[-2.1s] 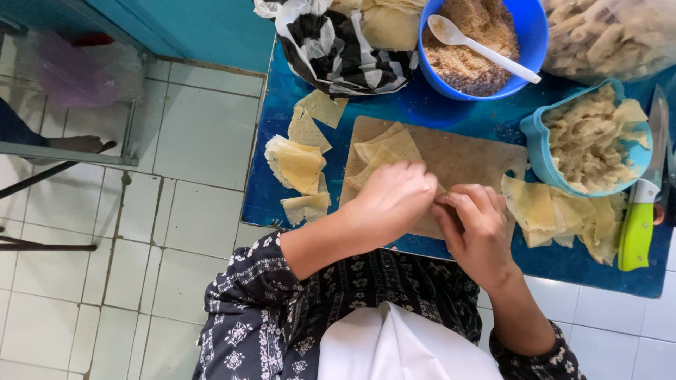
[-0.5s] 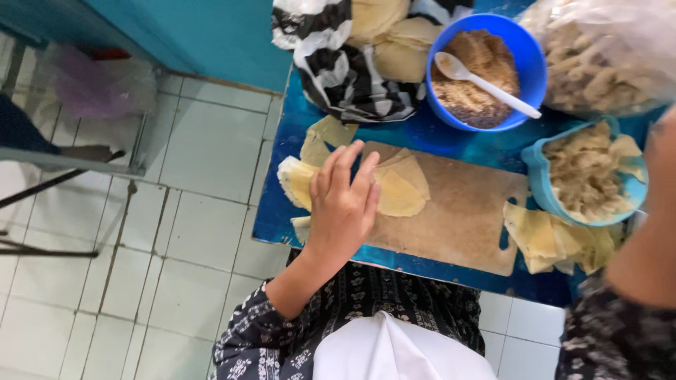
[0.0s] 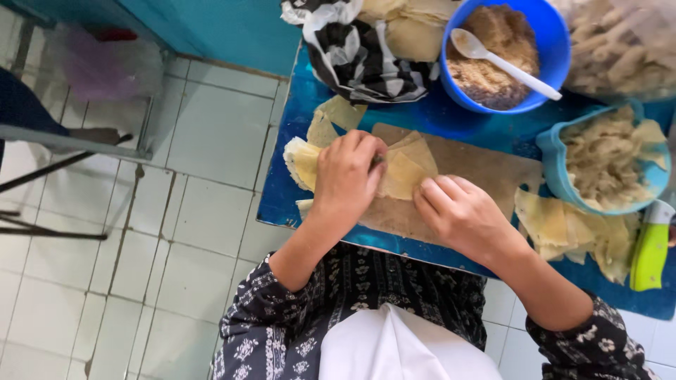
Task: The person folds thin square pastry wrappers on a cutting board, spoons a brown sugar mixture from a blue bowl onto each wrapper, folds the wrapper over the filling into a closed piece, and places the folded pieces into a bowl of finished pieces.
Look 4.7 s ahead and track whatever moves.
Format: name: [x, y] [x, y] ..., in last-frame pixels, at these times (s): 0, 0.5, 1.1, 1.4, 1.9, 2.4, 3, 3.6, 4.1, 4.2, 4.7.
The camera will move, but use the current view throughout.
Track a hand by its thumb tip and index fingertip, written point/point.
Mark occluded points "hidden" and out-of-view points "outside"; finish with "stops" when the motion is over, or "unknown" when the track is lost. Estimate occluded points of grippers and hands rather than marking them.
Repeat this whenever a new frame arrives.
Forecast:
white plastic spoon: [503, 64] [503, 64] [506, 39] [514, 35] [551, 154] [465, 256] [518, 64] stops
thin pastry wrapper: [401, 174] [457, 206] [457, 206] [457, 206] [457, 206] [445, 212] [446, 212] [444, 213] [442, 209] stops
left hand: [383, 166]/[380, 153] [433, 204]/[423, 191] [438, 209]/[437, 192] [435, 209]/[429, 206] [425, 207]/[416, 201] [421, 208]/[418, 203] [432, 213]/[426, 208] [431, 221]/[425, 211] [429, 217]/[441, 199] [425, 222]/[439, 209] [420, 223]/[428, 215]
right hand: [437, 216]/[422, 193] [522, 177]/[531, 160] [537, 38]/[535, 37] [547, 17]/[529, 23] [603, 151]/[578, 156] [479, 267]/[472, 258] [556, 57]/[579, 24] [459, 226]/[467, 218] [451, 229]/[454, 215] [452, 231]/[452, 218] [443, 224]/[449, 216]

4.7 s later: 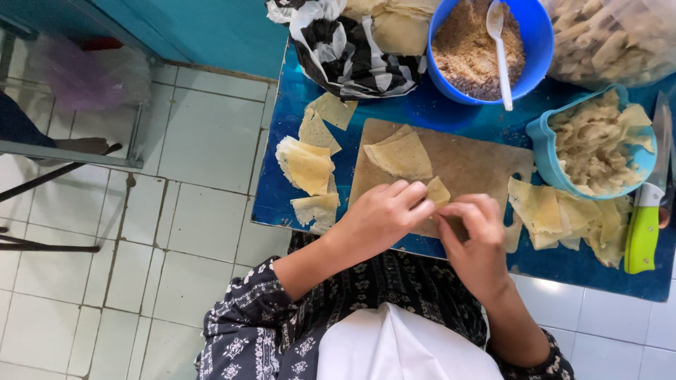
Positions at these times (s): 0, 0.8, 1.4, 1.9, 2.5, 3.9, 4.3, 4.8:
thin pastry wrapper: [399, 154] [399, 154] [399, 154] [399, 154] [399, 154] [399, 154] [400, 152] [434, 191]
left hand: [415, 217]/[422, 208] [417, 212]/[420, 207] [420, 205]/[423, 197] [415, 219]/[428, 196] [429, 207]/[430, 179] [383, 154]/[383, 137] [382, 140]/[376, 138] [407, 189]/[395, 178]
right hand: [438, 217]/[443, 209] [441, 219]/[443, 210] [435, 217]/[439, 208] [435, 211]/[439, 202] [442, 212]/[448, 186] unknown

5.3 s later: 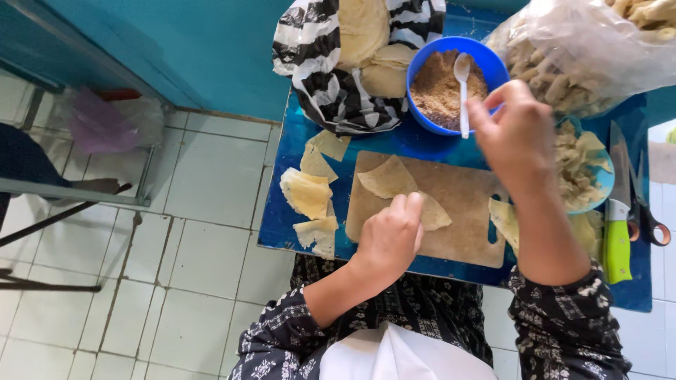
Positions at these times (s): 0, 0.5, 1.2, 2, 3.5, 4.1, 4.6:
white plastic spoon: [464, 95] [493, 79] [459, 63] [488, 196] [461, 96] stops
thin pastry wrapper: [431, 212] [423, 218] [415, 221] [415, 221] [416, 226] [413, 220] [415, 219]
left hand: [417, 221]/[413, 210] [405, 221]/[406, 208] [401, 224]/[390, 222] [394, 227]/[388, 223] [405, 233]/[399, 231] [405, 242]/[413, 224] [399, 239]/[404, 229]
right hand: [472, 106]/[491, 106] [506, 82]/[500, 72] [477, 47]/[475, 51] [525, 187]/[516, 191] [434, 243]/[441, 239] [420, 244]/[422, 233] [423, 237]/[426, 231]

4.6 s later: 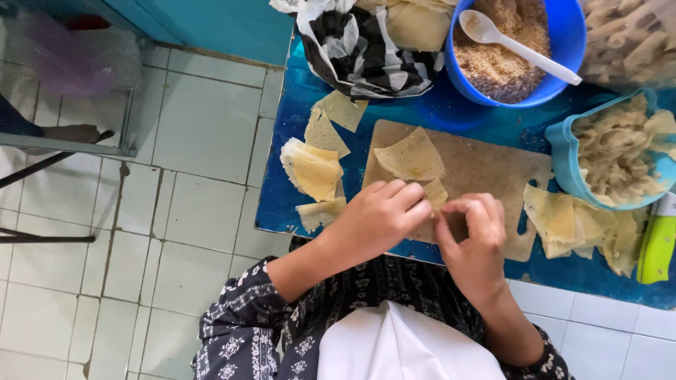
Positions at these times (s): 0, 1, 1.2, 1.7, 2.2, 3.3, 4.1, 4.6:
thin pastry wrapper: [435, 197] [431, 203] [430, 203] [428, 205] [426, 203] [440, 210] [456, 193] hidden
left hand: [415, 219]/[422, 209] [411, 212]/[410, 206] [415, 213]/[409, 204] [410, 221]/[419, 205] [405, 222]/[414, 203] [388, 215]/[385, 180] [389, 213]/[384, 176] [392, 158]/[384, 126]
right hand: [440, 216]/[446, 210] [437, 220]/[440, 208] [433, 225]/[436, 210] [431, 221]/[439, 210] [431, 217]/[434, 205] [436, 229]/[450, 194] [458, 197]/[466, 194] outside

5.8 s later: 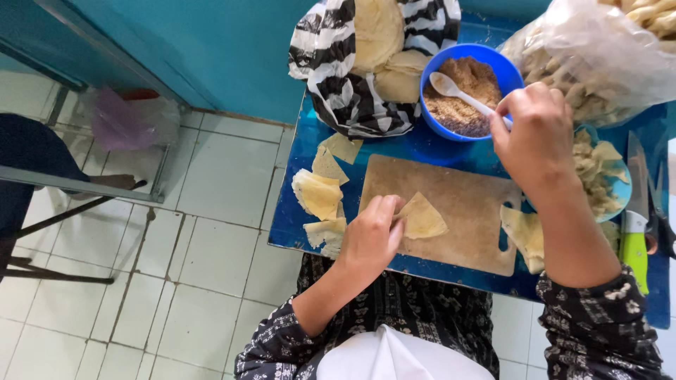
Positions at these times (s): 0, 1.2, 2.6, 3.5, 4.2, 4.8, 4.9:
white plastic spoon: [472, 101] [489, 73] [507, 188] [503, 186] [496, 104] stops
left hand: [404, 219]/[400, 204] [403, 224]/[403, 207] [402, 232]/[400, 208] [416, 229]/[416, 206] [418, 233]/[415, 224] [417, 232]/[416, 209] [414, 235]/[421, 214]
right hand: [490, 116]/[501, 116] [522, 49]/[510, 61] [559, 188]/[544, 193] [534, 200]/[534, 198] [441, 232]/[448, 227] [432, 224]/[438, 215] [432, 224]/[435, 216]

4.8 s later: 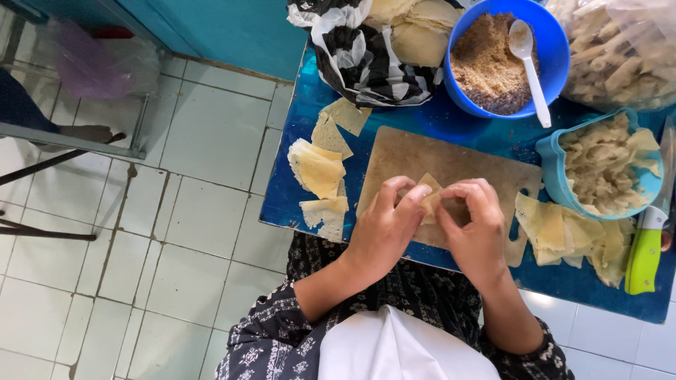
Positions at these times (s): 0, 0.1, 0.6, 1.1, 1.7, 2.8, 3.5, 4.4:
thin pastry wrapper: [429, 198] [428, 197] [431, 199] [427, 196] [434, 194] [424, 204] [426, 194] [431, 174]
left hand: [421, 212]/[424, 187] [417, 215]/[427, 193] [421, 207]/[428, 189] [412, 222]/[419, 206] [425, 206]/[422, 202] [410, 216]/[413, 206] [410, 206]/[412, 166] [408, 199]/[401, 156]
right hand: [437, 204]/[446, 195] [437, 203]/[443, 196] [441, 210]/[446, 205] [441, 229]/[437, 212] [441, 208]/[444, 202] [430, 219]/[432, 211] [424, 216]/[431, 184] [440, 179]/[445, 158]

